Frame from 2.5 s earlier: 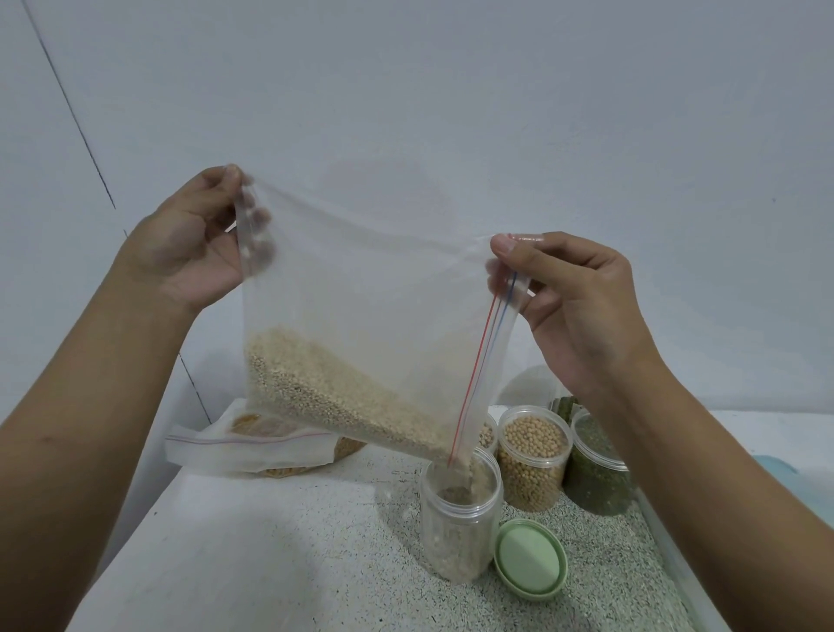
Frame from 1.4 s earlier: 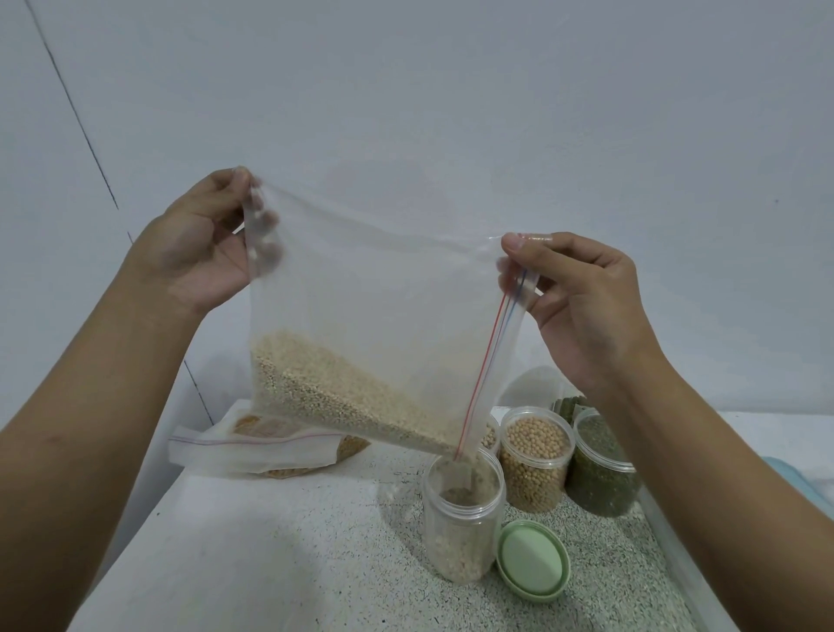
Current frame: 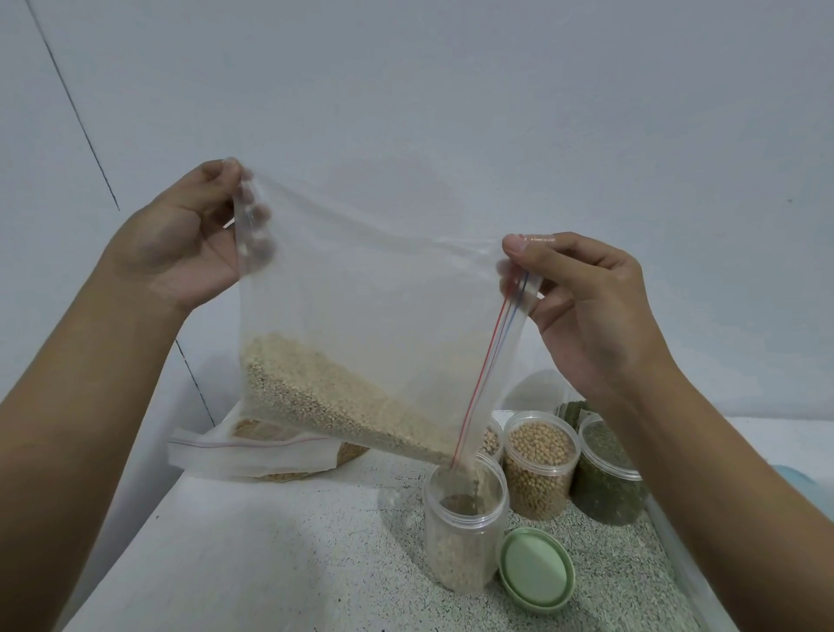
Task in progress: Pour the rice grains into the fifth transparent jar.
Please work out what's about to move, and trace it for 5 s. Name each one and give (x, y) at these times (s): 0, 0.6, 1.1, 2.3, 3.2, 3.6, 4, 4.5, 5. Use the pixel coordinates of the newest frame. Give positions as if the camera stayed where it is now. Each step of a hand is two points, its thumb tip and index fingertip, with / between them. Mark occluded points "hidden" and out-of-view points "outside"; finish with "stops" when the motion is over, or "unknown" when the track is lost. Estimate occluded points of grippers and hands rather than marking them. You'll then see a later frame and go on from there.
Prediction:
left hand: (245, 165)/(240, 177) (242, 168)/(233, 174) (243, 158)/(235, 170) (242, 154)/(239, 164) (251, 150)/(248, 160) (255, 151)/(251, 165) (257, 152)/(252, 159) stops
right hand: (513, 254)/(513, 254) (501, 264)/(504, 267) (501, 262)/(501, 264) (501, 261)/(500, 263) (512, 260)/(520, 265) (513, 263)/(524, 268) stops

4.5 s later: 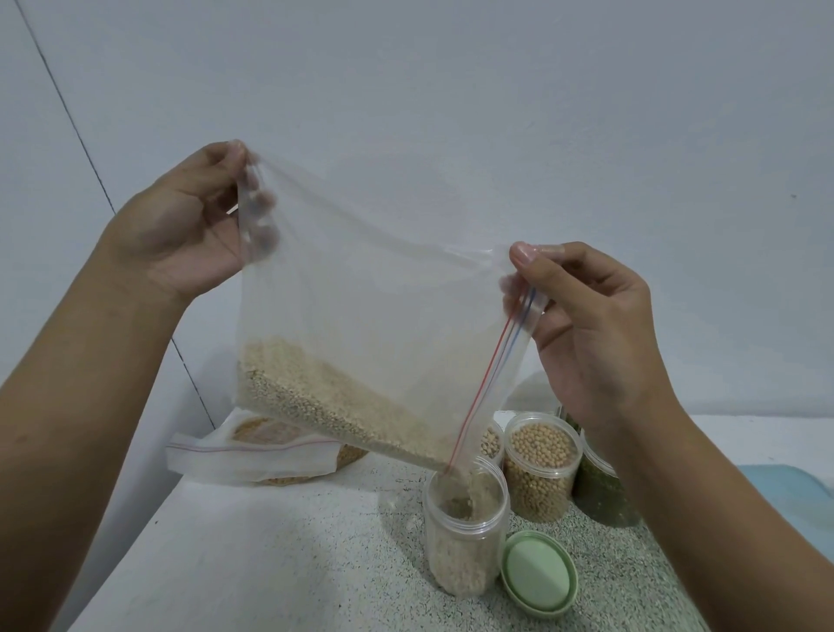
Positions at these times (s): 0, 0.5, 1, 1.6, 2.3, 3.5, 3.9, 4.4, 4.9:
clear zip bag of rice grains: (374, 327) (374, 324) (372, 320) (378, 322) (384, 322) stops
left hand: (251, 150)/(251, 160) (251, 147)/(250, 157) (249, 141)/(245, 150) (252, 141)/(247, 147) (257, 137)/(255, 150) (261, 148)/(260, 158) (263, 146)/(262, 156) stops
right hand: (518, 265)/(527, 271) (518, 261)/(529, 266) (515, 258)/(528, 263) (523, 257)/(535, 262) (534, 257)/(547, 262) stops

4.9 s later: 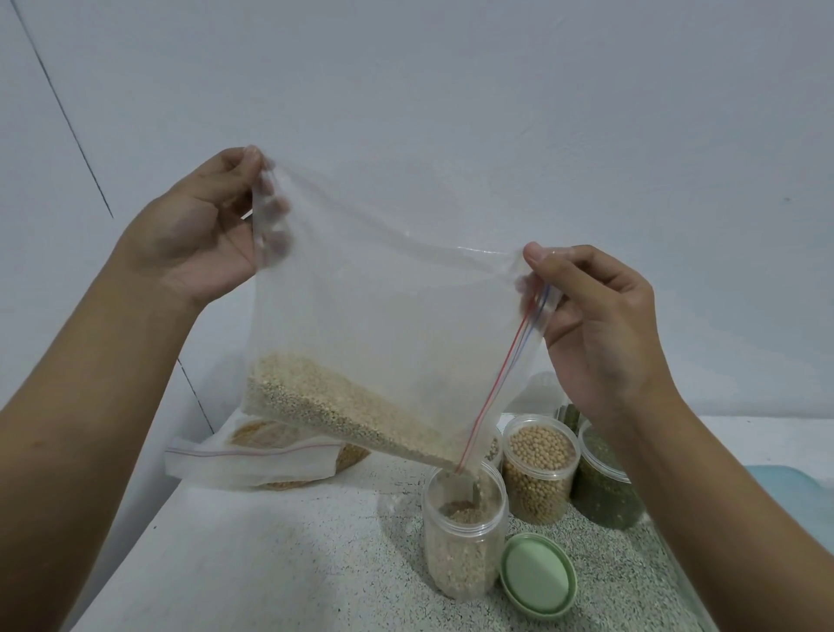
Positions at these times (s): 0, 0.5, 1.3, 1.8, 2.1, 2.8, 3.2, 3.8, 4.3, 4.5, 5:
clear zip bag of rice grains: (388, 328) (386, 327) (380, 329) (376, 332) (375, 331) (375, 331) (366, 328) stops
left hand: (266, 157)/(267, 166) (268, 155)/(266, 165) (260, 154)/(259, 161) (257, 154)/(255, 161) (255, 152)/(255, 158) (258, 154)/(257, 162) (243, 138)/(240, 144) (248, 139)/(245, 146) (248, 133)/(245, 138) (245, 128)/(243, 133) (252, 131)/(251, 136)
right hand: (531, 262)/(542, 270) (529, 260)/(537, 271) (523, 262)/(531, 273) (520, 267)/(532, 278) (519, 266)/(528, 277) (514, 271)/(525, 281) (514, 264)/(527, 273) (515, 261)/(529, 273) stops

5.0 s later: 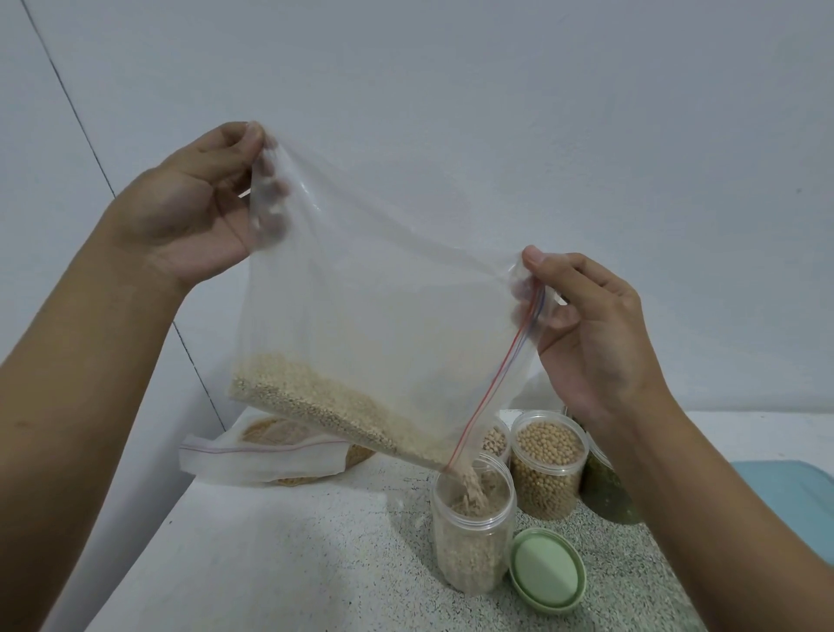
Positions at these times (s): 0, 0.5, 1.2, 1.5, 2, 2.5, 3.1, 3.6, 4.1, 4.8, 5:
clear zip bag of rice grains: (383, 322) (408, 327) (403, 328) (398, 327) (395, 323) (408, 323) (416, 331) (404, 328) (395, 323) (413, 324) (417, 325)
left hand: (269, 139)/(269, 145) (301, 154)/(305, 161) (300, 157)/(304, 164) (295, 156)/(297, 163) (289, 146)/(292, 152) (298, 143)/(301, 149) (308, 143)/(311, 149) (295, 138)/(297, 144) (288, 129)/(292, 137) (312, 130)/(316, 135) (315, 131)/(318, 137)
right hand: (529, 258)/(541, 271) (550, 268)/(561, 282) (540, 272)/(551, 282) (536, 270)/(547, 284) (533, 267)/(547, 281) (556, 263)/(566, 275) (570, 268)/(579, 279) (556, 267)/(568, 282) (546, 265)/(558, 277) (565, 268)/(583, 285) (571, 269)/(592, 290)

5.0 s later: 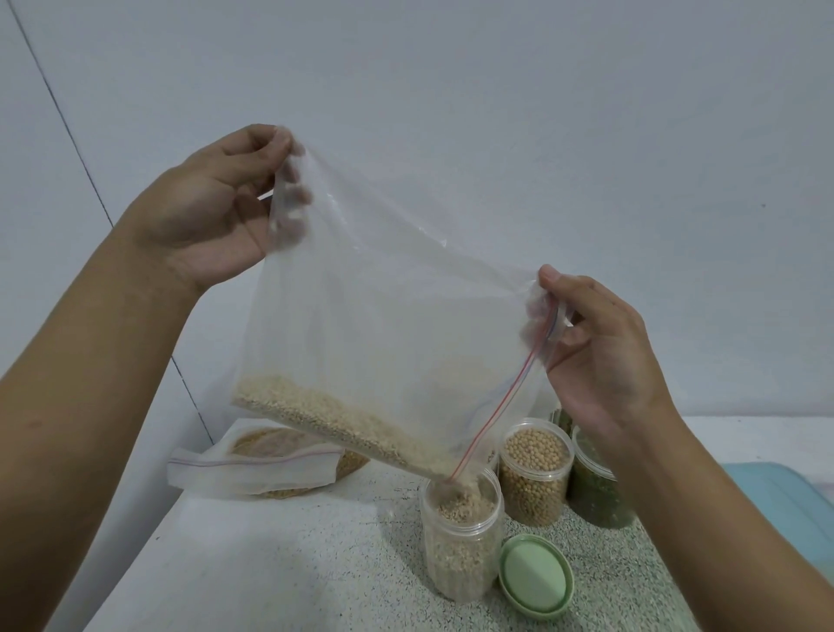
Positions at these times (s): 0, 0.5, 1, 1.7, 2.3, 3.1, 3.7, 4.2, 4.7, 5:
clear zip bag of rice grains: (395, 331) (390, 334) (375, 333) (382, 330) (397, 331) (379, 320) (400, 325) (398, 340) (382, 342) (380, 342)
left hand: (295, 144)/(297, 149) (286, 146)/(289, 152) (275, 136)/(280, 148) (292, 138)/(296, 149) (309, 145)/(312, 153) (297, 123)/(301, 134) (319, 134)/(322, 146) (322, 140)/(326, 159) (285, 151)/(290, 174) (298, 145)/(299, 169)
right hand: (542, 275)/(562, 295) (540, 277)/(561, 298) (524, 280)/(536, 294) (530, 278)/(545, 293) (544, 285)/(552, 290) (522, 278)/(537, 291) (543, 285)/(553, 292) (553, 288)/(565, 308) (543, 289)/(546, 306) (550, 291)/(552, 306)

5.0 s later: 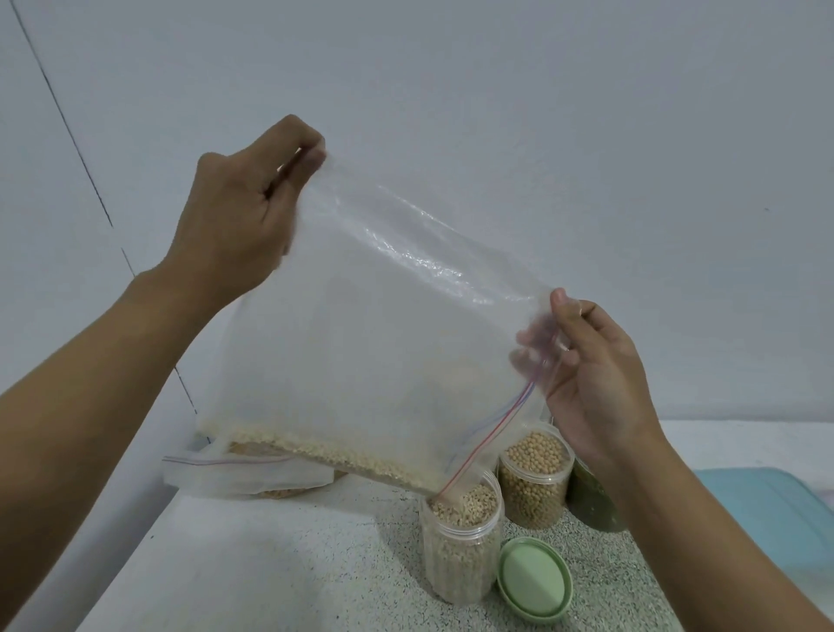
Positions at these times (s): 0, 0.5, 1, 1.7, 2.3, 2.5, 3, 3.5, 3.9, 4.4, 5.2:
clear zip bag of rice grains: (383, 344) (380, 335) (389, 327) (393, 323) (408, 324) (414, 334) (413, 349) (391, 339) (397, 351) (427, 344) (407, 320)
left hand: (303, 143)/(303, 168) (315, 133)/(315, 161) (332, 118)/(329, 148) (356, 110)/(351, 138) (407, 113)/(397, 137) (413, 134)/(405, 158) (422, 127)/(411, 150) (340, 243)/(335, 238) (284, 346)/(278, 374) (343, 297)/(346, 319) (299, 298)/(296, 314)
right hand: (555, 295)/(556, 310) (539, 299)/(551, 305) (552, 287)/(563, 287) (553, 292)/(570, 308) (570, 292)/(574, 328) (573, 299)/(578, 333) (576, 311)/(585, 347) (557, 300)/(549, 326) (557, 303)/(547, 327) (586, 320)/(570, 339) (578, 294)/(555, 317)

